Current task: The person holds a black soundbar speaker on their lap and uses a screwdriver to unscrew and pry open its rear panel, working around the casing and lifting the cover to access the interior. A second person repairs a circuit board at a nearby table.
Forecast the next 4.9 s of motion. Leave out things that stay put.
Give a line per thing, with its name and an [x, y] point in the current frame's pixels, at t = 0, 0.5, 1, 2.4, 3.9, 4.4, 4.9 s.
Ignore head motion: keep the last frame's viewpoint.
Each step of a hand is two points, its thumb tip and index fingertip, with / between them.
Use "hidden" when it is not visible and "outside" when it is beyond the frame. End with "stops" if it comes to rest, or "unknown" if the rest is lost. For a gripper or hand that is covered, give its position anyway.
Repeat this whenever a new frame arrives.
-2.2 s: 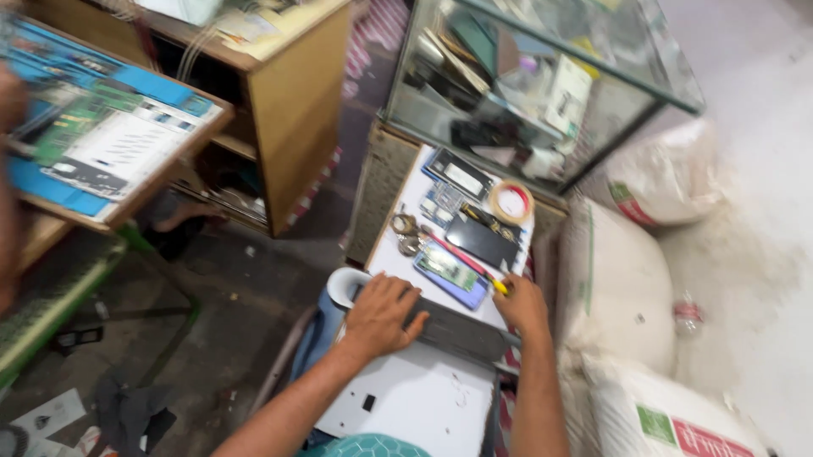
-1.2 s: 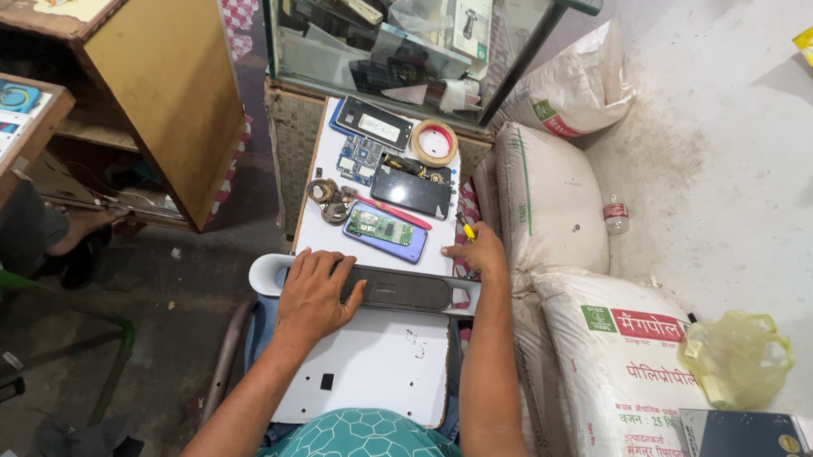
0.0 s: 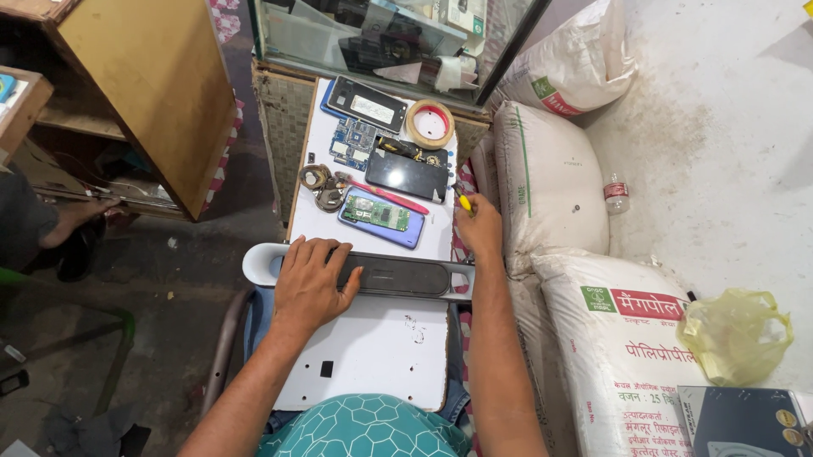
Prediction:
small yellow screwdriver: [464, 202] [378, 191] [376, 184] [368, 185] stops
black and yellow screwdriver: hidden hidden hidden [514, 283] [458, 306] [447, 311] [422, 318]
left hand: [358, 270]/[346, 245] [358, 269]/[346, 244] [360, 269]/[348, 244] [352, 274]/[344, 250] [414, 333]/[411, 302] [412, 330]/[411, 315] [400, 325]/[399, 304]
right hand: [462, 208]/[465, 201] [389, 197]/[382, 185] [394, 182]/[395, 172] [492, 291]/[551, 268] [443, 318]/[495, 284] [431, 323]/[484, 292] [436, 319]/[432, 314]

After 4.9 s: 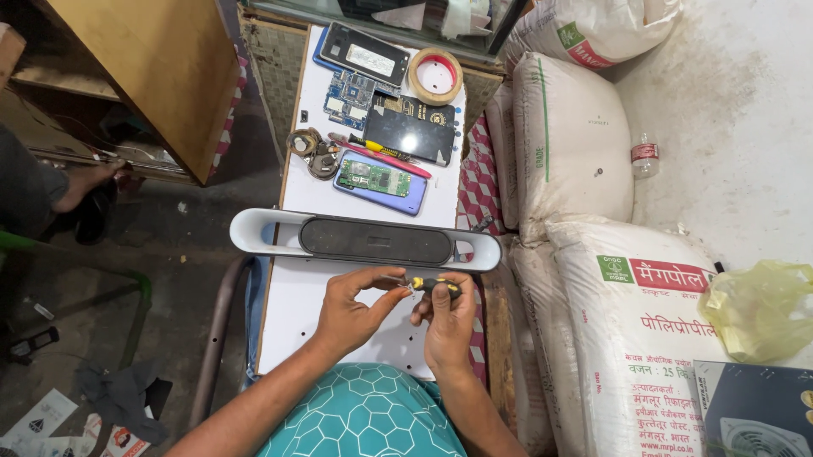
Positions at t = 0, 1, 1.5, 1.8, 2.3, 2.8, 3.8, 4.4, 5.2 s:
black and yellow screwdriver: [429, 286] [395, 288] [398, 281] [401, 280] [411, 276] [402, 279] [471, 279] [539, 249] [523, 254]
left hand: [405, 293]/[405, 271] [382, 281]/[387, 266] [386, 278]/[390, 260] [387, 259]/[393, 256] [400, 260]/[400, 268] [391, 263]/[393, 270] [349, 260]/[350, 249] [310, 249]/[267, 181] [302, 229]/[267, 199]
right hand: [443, 288]/[441, 282] [400, 301]/[386, 301] [401, 293]/[387, 294] [408, 288]/[394, 289] [421, 284]/[410, 288] [410, 287]/[400, 293] [463, 283]/[471, 268] [528, 234]/[536, 227] [513, 238]/[511, 230]

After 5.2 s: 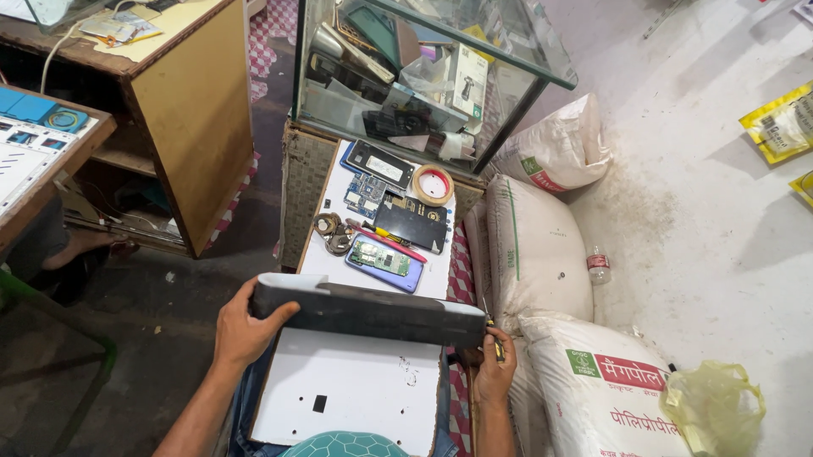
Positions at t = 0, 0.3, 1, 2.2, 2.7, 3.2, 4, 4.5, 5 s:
black and yellow screwdriver: [498, 347] [493, 345] [491, 345] [492, 358] [494, 327] [451, 354] [491, 366] [490, 344] [489, 334]
left hand: [299, 307]/[269, 277] [295, 296]/[262, 279] [295, 285]/[266, 284] [373, 333]/[365, 292] [438, 314]/[433, 297] [435, 311]/[428, 296] [436, 312]/[425, 299] [440, 304]/[431, 284] [469, 308]/[450, 295]
right hand: [489, 331]/[487, 324] [484, 332]/[483, 327] [481, 335]/[483, 328] [482, 354]/[484, 341] [475, 315]/[472, 315] [437, 343]/[449, 331] [477, 346]/[480, 337] [473, 320]/[480, 317] [475, 315]/[482, 312]

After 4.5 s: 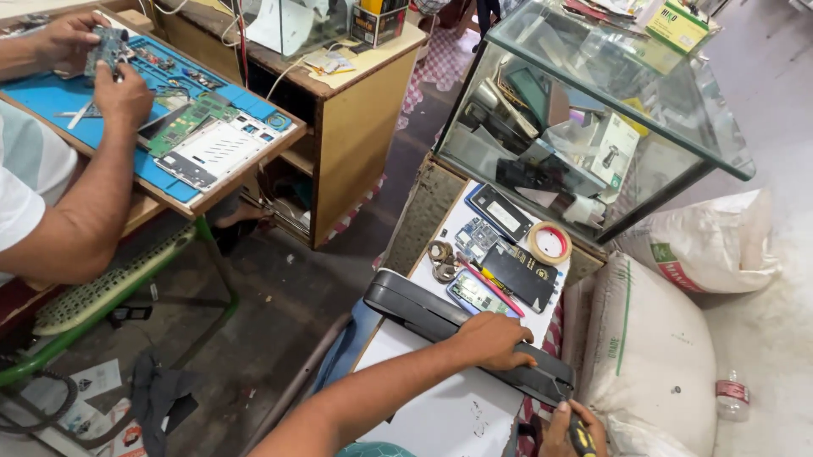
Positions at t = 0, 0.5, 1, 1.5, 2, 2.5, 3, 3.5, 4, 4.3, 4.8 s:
black and white soundbar speaker: [465, 335] [466, 335] [461, 334] [460, 341] [431, 338] [429, 345] [423, 349] [422, 348] [428, 346] stops
black and yellow screwdriver: [579, 434] [582, 422] [565, 422] outside [558, 433] [541, 439] [536, 434] [549, 437] [544, 437] stops
left hand: [533, 367]/[528, 344] [565, 384]/[546, 362] [563, 382]/[540, 359] [555, 393]/[539, 360] [508, 410]/[505, 381] [496, 430]/[491, 408] [489, 412]/[512, 392] [482, 419]/[502, 383] [481, 427]/[516, 392] [479, 424]/[517, 391] [480, 424]/[521, 381]
right hand: [565, 400]/[573, 399] [570, 394]/[579, 395] [556, 400]/[570, 397] [611, 433]/[615, 425] [551, 400]/[548, 388] [529, 423]/[539, 394] [524, 425]/[529, 403] [531, 400]/[537, 387] [516, 407]/[530, 388] [515, 406]/[530, 386] [519, 411]/[532, 394]

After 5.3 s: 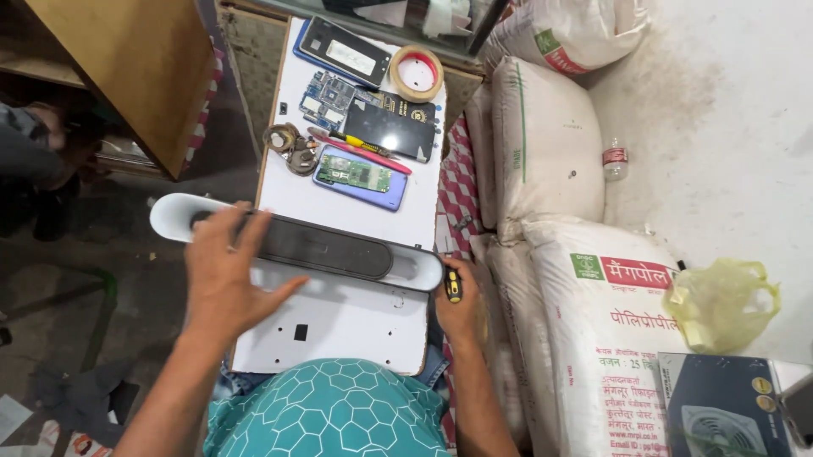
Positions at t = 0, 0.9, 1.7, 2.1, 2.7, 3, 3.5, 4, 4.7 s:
black and white soundbar speaker: [305, 244] [324, 241] [354, 236] [371, 230] [366, 232] [356, 225] [282, 227] [282, 237] [328, 246]
black and yellow screwdriver: [452, 283] [462, 274] [479, 255] [498, 238] [495, 240] [491, 251] [403, 288] [400, 288] [459, 264]
left hand: [301, 281]/[266, 213] [242, 252]/[159, 184] [263, 258]/[220, 209] [298, 244]/[240, 206] [290, 221]/[266, 194] [270, 196]/[239, 176] [175, 131]/[140, 107] [346, 136]/[330, 79] [416, 271]/[440, 232]
right hand: [435, 278]/[445, 260] [447, 270]/[451, 252] [439, 249]/[468, 221] [467, 217]/[491, 206] [468, 213]/[490, 214] [453, 228]/[483, 219] [361, 292]/[389, 255] [359, 282]/[378, 250] [427, 235]/[454, 224]

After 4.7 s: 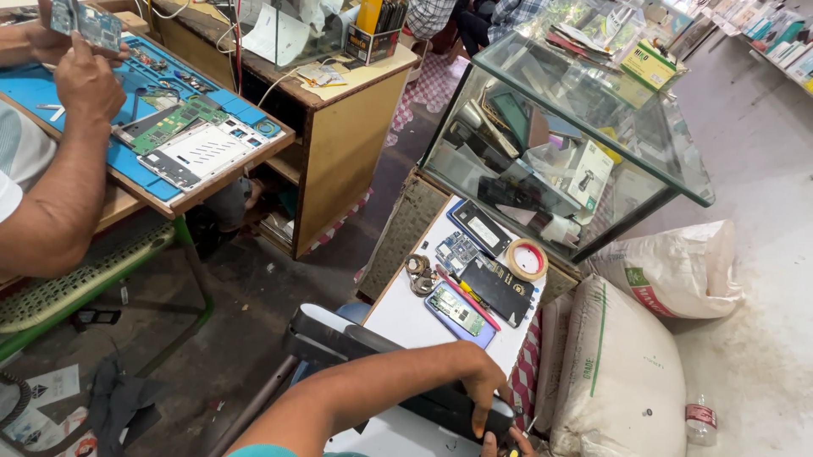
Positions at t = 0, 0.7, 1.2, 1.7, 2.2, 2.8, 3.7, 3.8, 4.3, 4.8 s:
black and white soundbar speaker: [400, 371] [399, 360] [400, 364] [396, 361] [380, 363] [394, 364] [397, 360] stops
black and yellow screwdriver: [516, 449] [512, 447] [507, 443] [496, 441] outside [493, 448] [502, 436] stops
left hand: [472, 434]/[503, 409] [492, 417]/[484, 390] [504, 409]/[492, 397] [501, 410]/[491, 394] [492, 418]/[481, 405] [498, 409]/[488, 395] [501, 407]/[486, 397] stops
right hand: [493, 403]/[522, 406] [489, 407]/[522, 407] [487, 421]/[511, 405] [485, 429]/[505, 407] [481, 446]/[499, 425] [482, 429]/[503, 413] [486, 426]/[508, 408] stops

